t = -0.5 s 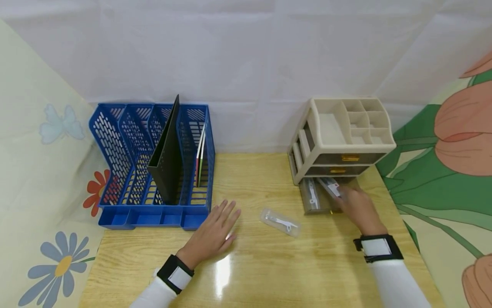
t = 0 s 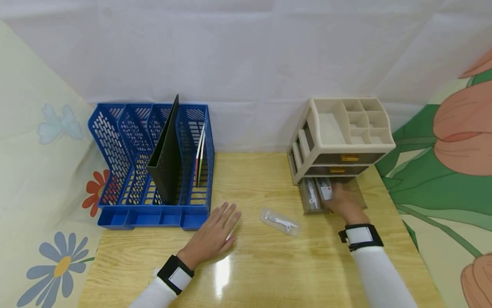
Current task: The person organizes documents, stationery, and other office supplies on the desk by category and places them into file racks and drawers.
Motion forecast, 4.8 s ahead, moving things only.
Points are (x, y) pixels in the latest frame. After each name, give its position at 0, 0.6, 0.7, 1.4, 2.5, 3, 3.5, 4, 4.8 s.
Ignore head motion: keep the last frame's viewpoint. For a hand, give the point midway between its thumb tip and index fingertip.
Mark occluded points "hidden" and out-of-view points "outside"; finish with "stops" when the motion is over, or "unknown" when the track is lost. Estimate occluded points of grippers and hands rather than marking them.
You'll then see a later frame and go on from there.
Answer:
clear plastic case with a white compass: (281, 222) (281, 222) (281, 222) (281, 222) (277, 221) (285, 215) (311, 201) (330, 194) (338, 189)
left hand: (247, 225) (246, 226) (247, 225) (255, 216) (275, 218) (273, 214) (266, 210) (258, 214) (252, 223)
right hand: (339, 196) (336, 201) (336, 201) (329, 196) (293, 225) (302, 221) (328, 213) (345, 202) (352, 190)

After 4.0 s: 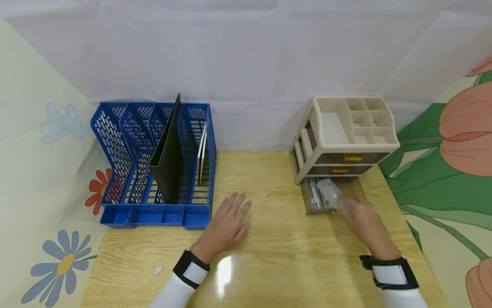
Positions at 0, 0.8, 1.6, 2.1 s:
clear plastic case with a white compass: (332, 194) (341, 189) stops
left hand: (259, 214) (253, 223) (249, 225) (255, 218)
right hand: (348, 202) (355, 190) (353, 195) (361, 198)

